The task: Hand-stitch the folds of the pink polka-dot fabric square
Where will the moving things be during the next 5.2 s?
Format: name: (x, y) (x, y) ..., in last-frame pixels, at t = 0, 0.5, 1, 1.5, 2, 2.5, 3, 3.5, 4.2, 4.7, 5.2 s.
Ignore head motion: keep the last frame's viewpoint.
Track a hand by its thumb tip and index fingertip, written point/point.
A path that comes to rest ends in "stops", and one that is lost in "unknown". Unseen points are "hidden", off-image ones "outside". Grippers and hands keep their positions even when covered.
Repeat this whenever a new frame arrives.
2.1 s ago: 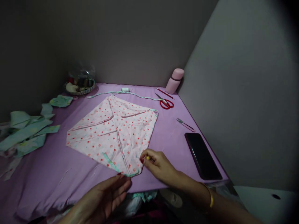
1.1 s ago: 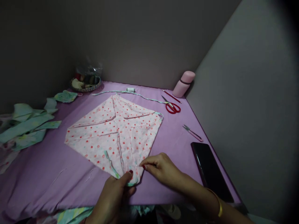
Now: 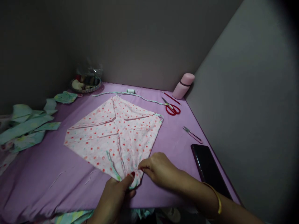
left hand: (137, 172)/(135, 170) (136, 173)/(137, 170) (136, 171)/(135, 167) (136, 170)/(137, 168) (136, 170)/(137, 170) (135, 170)/(138, 172) (136, 171)/(137, 179) (135, 172)/(134, 180) (135, 172)/(135, 181) (136, 170)/(134, 182) (132, 170)/(137, 173)
right hand: (143, 169)/(144, 174) (143, 170)/(144, 174) (144, 168)/(138, 171) (142, 168)/(137, 171) (141, 168)/(136, 171) (140, 170)/(135, 174) stops

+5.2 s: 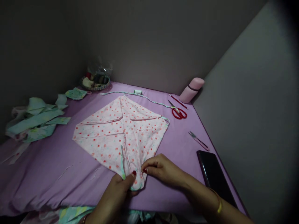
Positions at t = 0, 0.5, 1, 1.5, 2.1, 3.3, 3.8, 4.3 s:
sewing needle with white thread: (141, 171) (141, 172) (141, 171) (141, 170) (140, 170) (139, 170) (136, 171) (138, 163)
left hand: (137, 171)/(141, 174) (139, 172)/(142, 173) (140, 172)/(138, 186) (138, 171)/(142, 173) (137, 171)/(137, 179) (136, 172)/(136, 181) (139, 172)/(135, 185) (137, 171)/(137, 178)
right hand: (145, 171)/(140, 175) (146, 171)/(139, 174) (145, 170)/(140, 174) (145, 171)/(138, 175) (143, 171)/(138, 175) (142, 171)/(137, 176) (139, 173)/(134, 176) (139, 166)/(137, 167)

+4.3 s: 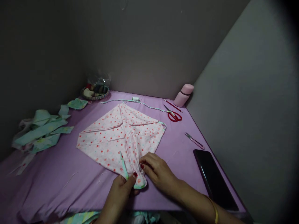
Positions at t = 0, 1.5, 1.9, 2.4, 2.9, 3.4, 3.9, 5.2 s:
sewing needle with white thread: (140, 164) (284, 47) (146, 160) (148, 163) (148, 162) (163, 135) (173, 115) (151, 156)
left hand: (140, 172)/(140, 179) (139, 177)/(139, 175) (136, 175)/(138, 173) (137, 176)/(138, 175) (139, 177)/(139, 175) (137, 176)/(138, 173) (138, 176)/(138, 177) (136, 175)/(135, 170)
right hand: (142, 167)/(139, 168) outside (146, 163)/(145, 159) (149, 167)/(147, 167) (149, 164)/(147, 164) (166, 137)/(164, 138) (176, 117)/(173, 118) (152, 157)/(152, 161)

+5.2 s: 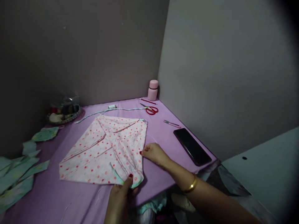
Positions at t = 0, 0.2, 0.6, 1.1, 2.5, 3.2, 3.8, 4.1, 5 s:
sewing needle with white thread: (141, 153) (142, 153) (148, 159) (148, 159) hidden hidden hidden hidden hidden
left hand: (132, 175)/(131, 171) (133, 175)/(132, 173) (89, 185)/(89, 182) (69, 170)/(65, 170) (108, 150)/(109, 150) (105, 148)/(103, 135) (94, 143)/(98, 135) (99, 124)/(95, 118) (102, 121)/(98, 115)
right hand: (142, 153)/(144, 156) (144, 153)/(144, 155) (139, 198)/(135, 190) (137, 193)/(135, 195) (140, 149)/(137, 146) stops

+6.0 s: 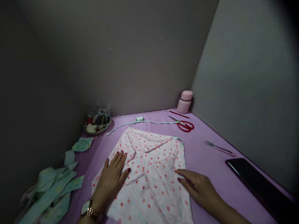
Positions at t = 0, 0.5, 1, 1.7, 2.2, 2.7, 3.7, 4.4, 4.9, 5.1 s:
left hand: (129, 171)/(126, 155) (128, 170)/(129, 157) (128, 171)/(129, 156) (128, 159)/(129, 156) (132, 152)/(132, 156) (133, 153)/(133, 156) (132, 153)/(132, 157) (130, 152)/(132, 153) stops
right hand: (182, 179)/(176, 173) (182, 179)/(176, 174) (187, 176)/(182, 172) (159, 164)/(154, 163) (137, 156)/(137, 158) (135, 155)/(135, 156) (135, 155)/(134, 157) (135, 155)/(134, 157) (139, 157)/(140, 161) (137, 154)/(140, 160)

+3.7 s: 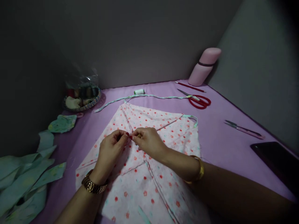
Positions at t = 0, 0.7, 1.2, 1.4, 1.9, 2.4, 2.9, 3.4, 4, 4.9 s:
sewing needle with white thread: hidden hidden hidden hidden hidden hidden hidden (210, 181) (211, 185) (213, 193)
left hand: (128, 135)/(129, 139) (126, 134)/(128, 134) (125, 135)/(127, 133) (125, 135)/(127, 134) (123, 135)/(127, 134) (133, 136)/(128, 122) (133, 136)/(126, 122) (134, 136)/(129, 122) (135, 195)/(141, 170) outside
right hand: (132, 137)/(131, 140) (133, 136)/(131, 139) (137, 139)/(139, 144) (135, 136)/(139, 144) (137, 135)/(138, 140) (117, 105)/(113, 99) (116, 114)/(110, 105) (147, 130)/(141, 118) (164, 223)/(148, 173) outside

